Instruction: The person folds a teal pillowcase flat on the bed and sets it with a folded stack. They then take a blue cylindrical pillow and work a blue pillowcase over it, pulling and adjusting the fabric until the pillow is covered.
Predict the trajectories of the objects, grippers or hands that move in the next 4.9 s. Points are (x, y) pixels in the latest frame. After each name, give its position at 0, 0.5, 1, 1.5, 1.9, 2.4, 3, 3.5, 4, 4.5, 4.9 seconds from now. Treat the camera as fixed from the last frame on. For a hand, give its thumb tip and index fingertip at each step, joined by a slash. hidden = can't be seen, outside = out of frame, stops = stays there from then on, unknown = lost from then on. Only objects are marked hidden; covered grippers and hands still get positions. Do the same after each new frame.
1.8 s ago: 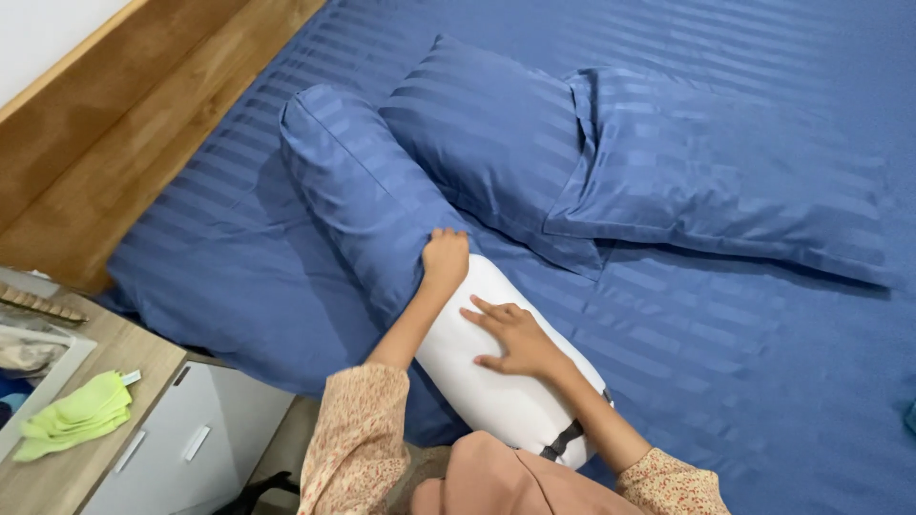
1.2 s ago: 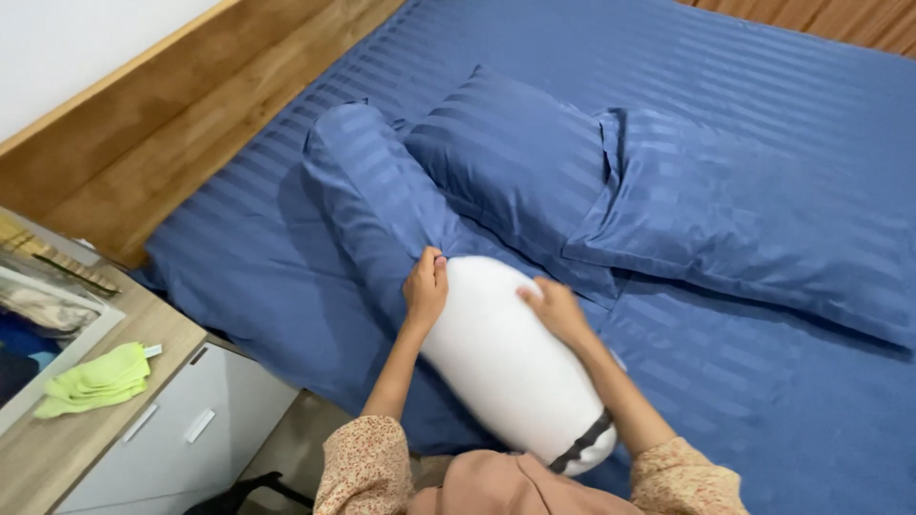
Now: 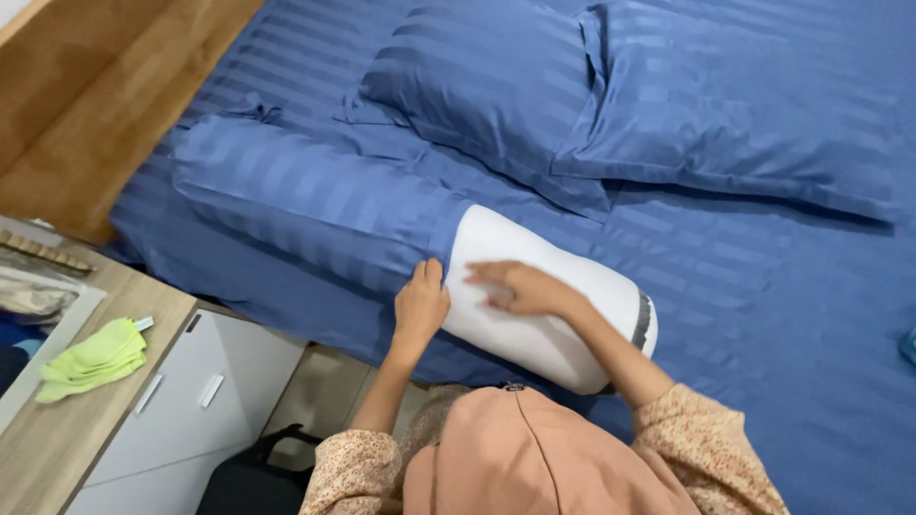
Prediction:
white cylindrical bolster pillow: (537, 300) (526, 321) (534, 326) (517, 315) (516, 325) (522, 282) (516, 287) (492, 303) (491, 314) (473, 302) (502, 308)
blue striped bolster pillowcase: (322, 205) (304, 218) (342, 222) (341, 211) (350, 218) (374, 135) (365, 138) (348, 146) (344, 156) (330, 152) (360, 179)
left hand: (443, 286)/(435, 273) (440, 232)/(437, 227) (477, 274)/(468, 269) (425, 308)/(405, 293) (420, 313)/(388, 285) (430, 263)/(406, 247) (412, 257)/(408, 248) (393, 265)/(381, 256) (454, 263)/(449, 248) (387, 272)/(380, 258) (418, 313)/(410, 311)
right hand: (487, 306)/(468, 279) (478, 306)/(464, 267) (488, 275)/(491, 248) (495, 227)/(496, 217) (503, 220)/(490, 225) (450, 252)/(448, 244) (447, 258)/(454, 226) (461, 268)/(445, 245) (462, 267)/(460, 247) (466, 221)/(462, 207) (499, 215)/(494, 211)

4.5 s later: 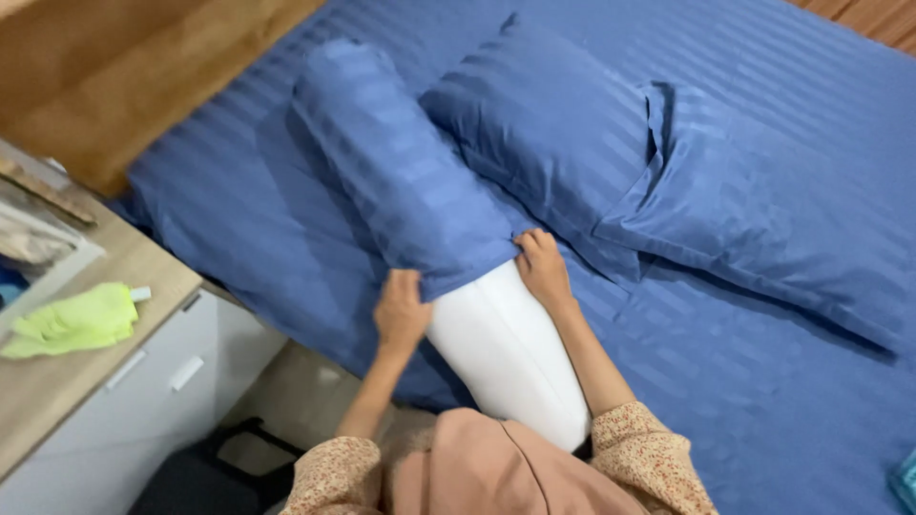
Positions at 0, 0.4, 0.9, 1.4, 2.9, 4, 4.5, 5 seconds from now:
white cylindrical bolster pillow: (507, 349) (528, 359) (523, 345) (582, 301) (543, 349) (525, 372) (538, 366) (550, 320)
blue striped bolster pillowcase: (401, 169) (414, 199) (406, 181) (425, 172) (366, 187) (361, 217) (407, 193) (439, 139)
left hand: (426, 299)/(423, 284) (442, 345)/(433, 341) (455, 306)/(444, 283) (459, 305)/(451, 309) (484, 245)/(482, 239) (463, 309)/(456, 300) (490, 287)/(490, 280) (456, 277)/(449, 273)
right hand: (515, 266)/(515, 251) (542, 265)/(538, 260) (510, 257)/(507, 247) (513, 278)/(515, 265) (487, 391)/(467, 344) (483, 281)/(472, 261) (531, 264)/(522, 259) (498, 249)/(502, 229)

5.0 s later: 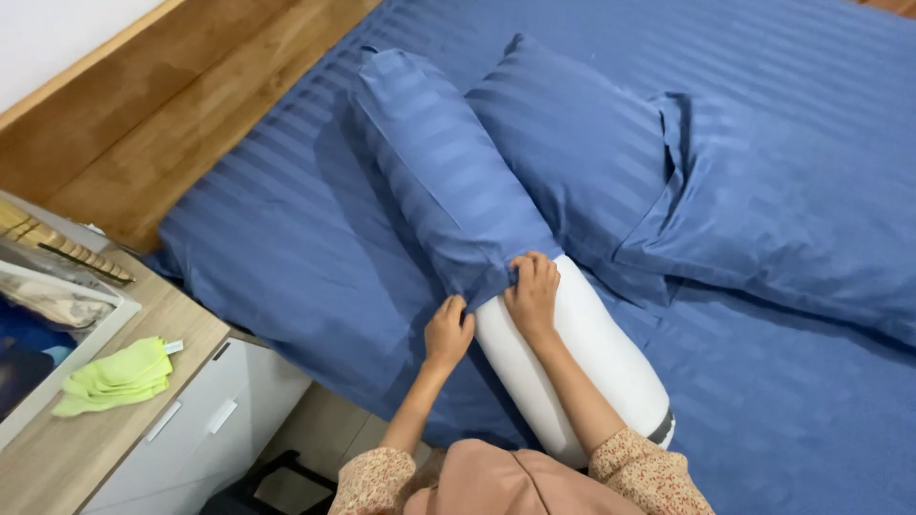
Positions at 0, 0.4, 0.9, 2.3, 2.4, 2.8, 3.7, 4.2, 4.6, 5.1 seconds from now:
white cylindrical bolster pillow: (570, 358) (562, 361) (524, 373) (551, 429) (553, 429) (572, 411) (565, 393) (573, 389) (557, 398) (549, 399)
blue striped bolster pillowcase: (447, 175) (439, 175) (414, 184) (448, 247) (454, 246) (458, 222) (426, 213) (424, 209) (410, 228) (401, 227)
left hand: (470, 312)/(463, 308) (509, 298)/(504, 297) (450, 297)/(448, 288) (448, 401)/(444, 377) (454, 399)/(447, 375) (511, 371)/(469, 324) (495, 321)/(478, 308) (506, 337)/(503, 329) (476, 337)/(475, 320) (484, 309)/(485, 304)
right hand: (511, 285)/(514, 264) (536, 262)/(533, 250) (486, 290)/(485, 282) (525, 373)/(541, 379) (540, 369)/(549, 366) (573, 305)/(572, 291) (523, 353)/(509, 322) (515, 347)/(517, 323) (491, 383)/(488, 348) (483, 411)/(480, 375)

